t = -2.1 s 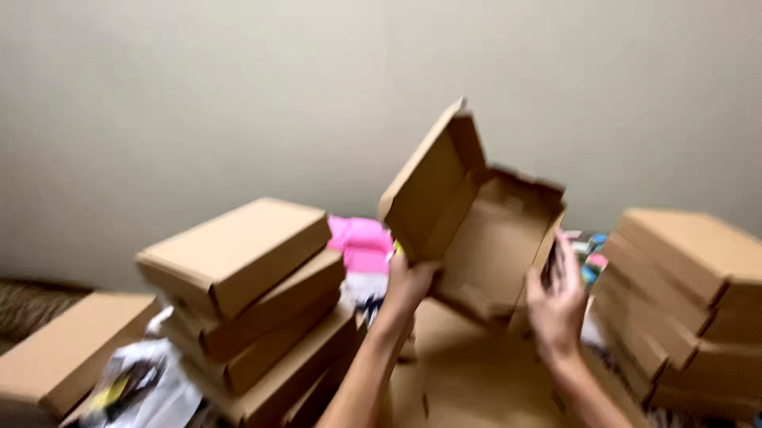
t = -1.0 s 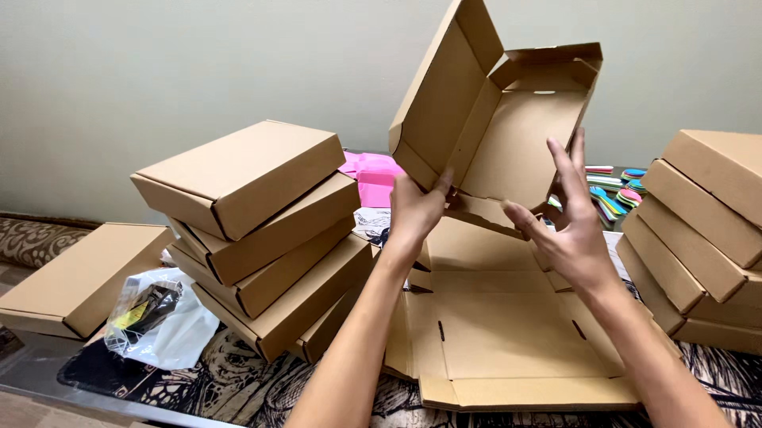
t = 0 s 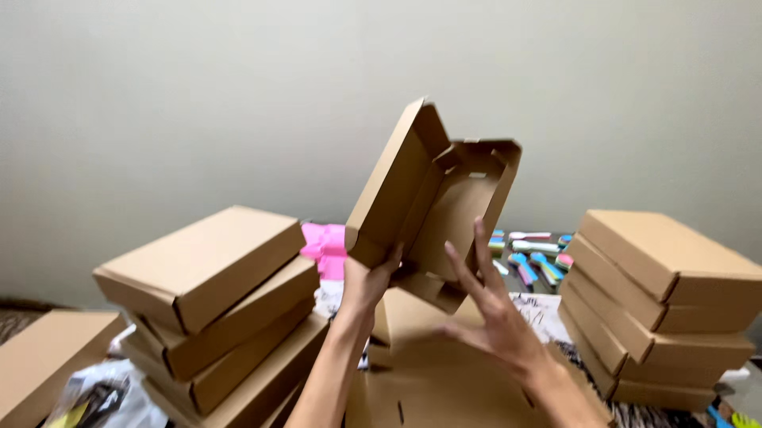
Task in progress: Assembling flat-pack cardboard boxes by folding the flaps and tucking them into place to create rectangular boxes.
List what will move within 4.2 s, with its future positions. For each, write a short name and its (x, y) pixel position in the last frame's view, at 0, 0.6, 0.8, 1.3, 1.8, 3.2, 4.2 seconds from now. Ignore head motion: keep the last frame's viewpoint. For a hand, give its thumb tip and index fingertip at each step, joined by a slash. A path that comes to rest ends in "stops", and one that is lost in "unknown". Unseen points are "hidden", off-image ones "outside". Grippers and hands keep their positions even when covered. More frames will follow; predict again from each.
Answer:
brown cardboard mailer box: (433, 212) (442, 191) (449, 197) (436, 207) (447, 221) (495, 218) (485, 227)
left hand: (401, 246)/(389, 230) (404, 226)/(410, 230) (417, 241)/(416, 242) (410, 261)/(397, 244) (427, 280)/(406, 258) (428, 268)/(407, 229) (423, 249)/(395, 216)
right hand: (429, 326)/(448, 247) (464, 273)/(478, 237) (465, 273)/(511, 228) (442, 292)/(452, 257) (418, 308)/(443, 273) (445, 288)/(467, 264) (518, 251)/(515, 251)

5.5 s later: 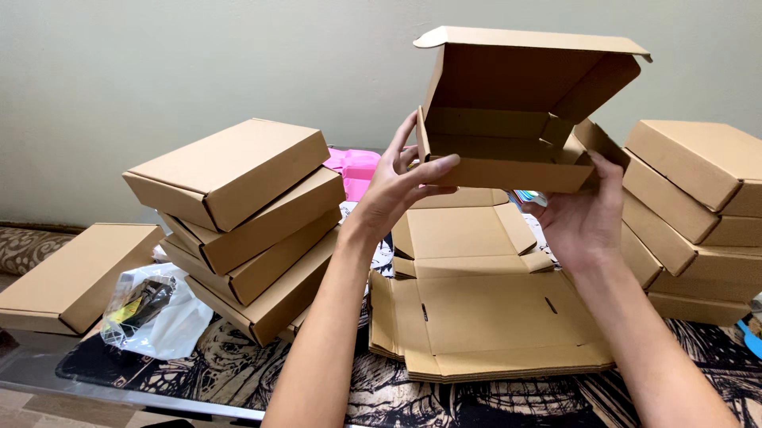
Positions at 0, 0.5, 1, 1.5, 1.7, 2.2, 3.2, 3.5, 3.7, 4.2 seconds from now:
brown cardboard mailer box: (524, 119) (497, 104) (451, 146) (504, 145) (515, 148) (529, 148) (517, 124) (537, 120) (537, 122) (586, 149)
left hand: (449, 160)/(419, 110) (406, 118)/(413, 106) (378, 130)/(365, 129) (459, 145)/(440, 125) (468, 159)/(458, 124) (506, 199)/(493, 143) (490, 174)/(458, 147) (505, 225)/(490, 159) (503, 237)/(487, 161) (506, 264)/(489, 129)
right hand: (588, 155)/(563, 150) (592, 156)/(551, 137) (533, 175)/(517, 167) (518, 200)/(528, 184) (541, 178)/(534, 189) (566, 169)/(543, 190) (528, 179)/(526, 180) (505, 183)/(500, 180) (499, 180)/(495, 184) (482, 202)/(483, 206)

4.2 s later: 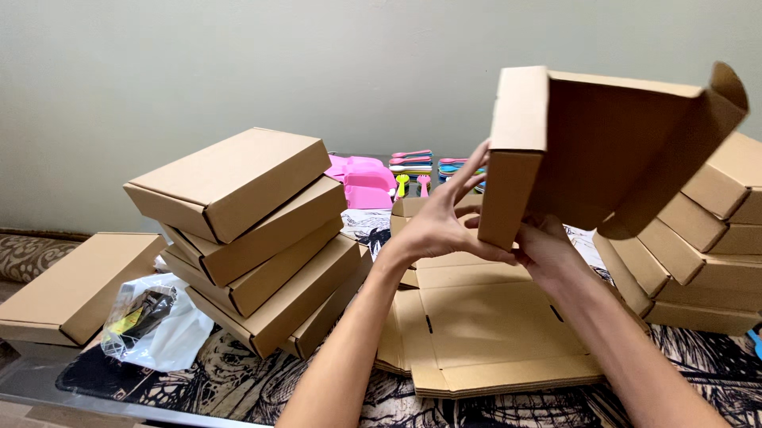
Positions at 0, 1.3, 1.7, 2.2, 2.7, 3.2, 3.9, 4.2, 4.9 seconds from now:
brown cardboard mailer box: (589, 155) (555, 149) (528, 128) (539, 132) (528, 128) (550, 143) (513, 129) (515, 129) (504, 155)
left hand: (509, 272)/(490, 135) (504, 231)/(481, 199) (501, 219)/(472, 193) (507, 218)/(479, 190) (506, 216)/(477, 187) (519, 231)/(491, 183) (497, 214)/(467, 182) (490, 181)/(456, 160) (425, 158)/(427, 179)
right hand: (484, 209)/(485, 212) (505, 205)/(508, 203) (521, 177)/(512, 187) (528, 178)/(517, 185) (533, 178)/(526, 197) (525, 189)/(532, 201) (511, 187)/(512, 205) (532, 179)/(532, 200) (548, 184)/(549, 201)

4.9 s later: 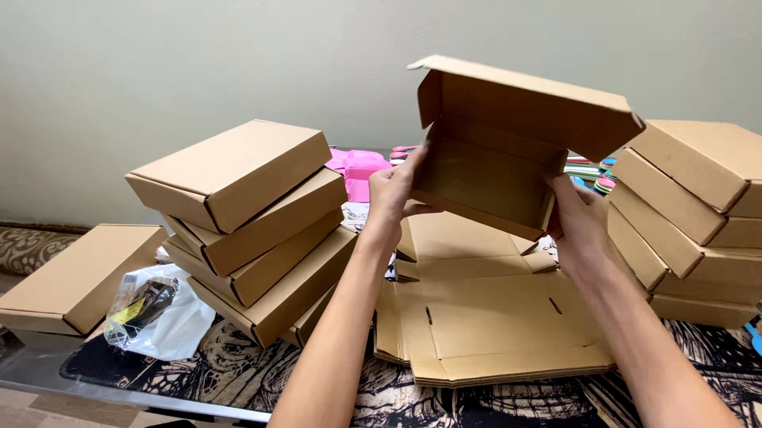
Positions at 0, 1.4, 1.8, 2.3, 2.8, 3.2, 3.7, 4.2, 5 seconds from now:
brown cardboard mailer box: (506, 149) (522, 154) (508, 159) (493, 177) (499, 192) (486, 185) (490, 188) (488, 205) (492, 211)
left hand: (426, 151)/(428, 173) (450, 150)/(440, 129) (439, 150)/(434, 131) (393, 147)/(406, 130) (417, 128)/(451, 133) (409, 127)/(426, 105) (468, 155)/(446, 128) (463, 171)/(443, 149) (426, 168)/(433, 160)
right hand: (549, 178)/(550, 195) (579, 174)/(575, 180) (610, 178)/(585, 164) (594, 173)/(563, 165) (593, 178)/(541, 175) (570, 159)/(534, 160) (577, 149)/(540, 171) (570, 149)/(557, 182) (560, 153)/(592, 202)

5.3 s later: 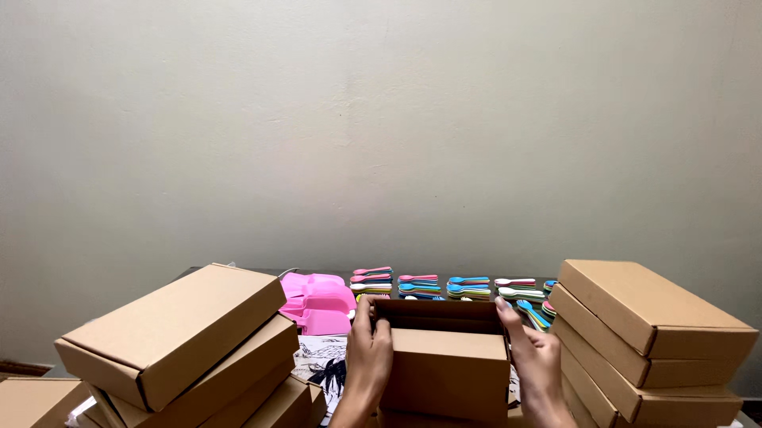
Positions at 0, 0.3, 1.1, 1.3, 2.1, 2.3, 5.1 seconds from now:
brown cardboard mailer box: (443, 359) (448, 360) (448, 363) (449, 365) (447, 363) (446, 363) (24, 189)
left hand: (379, 324)/(392, 308) (385, 326)/(394, 289) (436, 326)/(410, 297) (448, 372)/(411, 301) (435, 333)/(398, 293) (426, 321)/(411, 296) outside
right hand: (496, 303)/(532, 355) (506, 304)/(530, 359) (507, 302)/(491, 305) (510, 301)/(495, 309) (506, 307)/(504, 305) (507, 308)/(503, 305) unknown

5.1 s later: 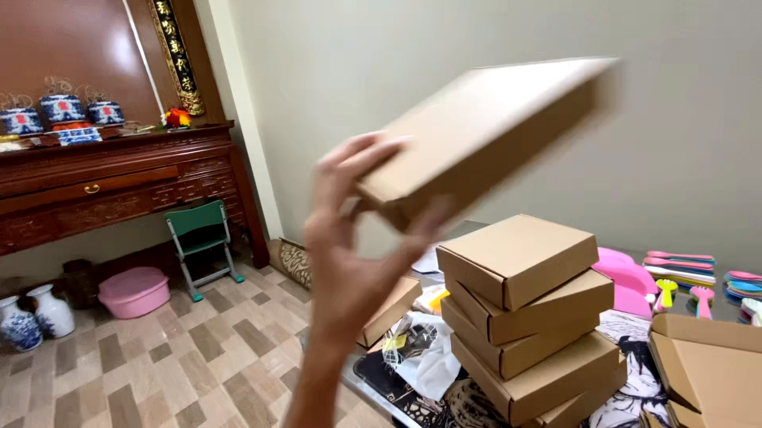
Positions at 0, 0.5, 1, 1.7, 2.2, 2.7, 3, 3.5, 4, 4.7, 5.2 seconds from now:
brown cardboard mailer box: (482, 137) (358, 287) stops
flat cardboard box blank: (720, 386) (720, 386) (720, 386) outside outside outside outside outside outside outside outside
left hand: (445, 217)/(402, 149) (354, 311)/(338, 285) (341, 295)/(318, 267) outside/(724, 364) outside/(716, 374) outside/(730, 379) outside/(741, 385) outside/(715, 336) outside/(737, 343) outside/(702, 338) (730, 374)/(682, 323)

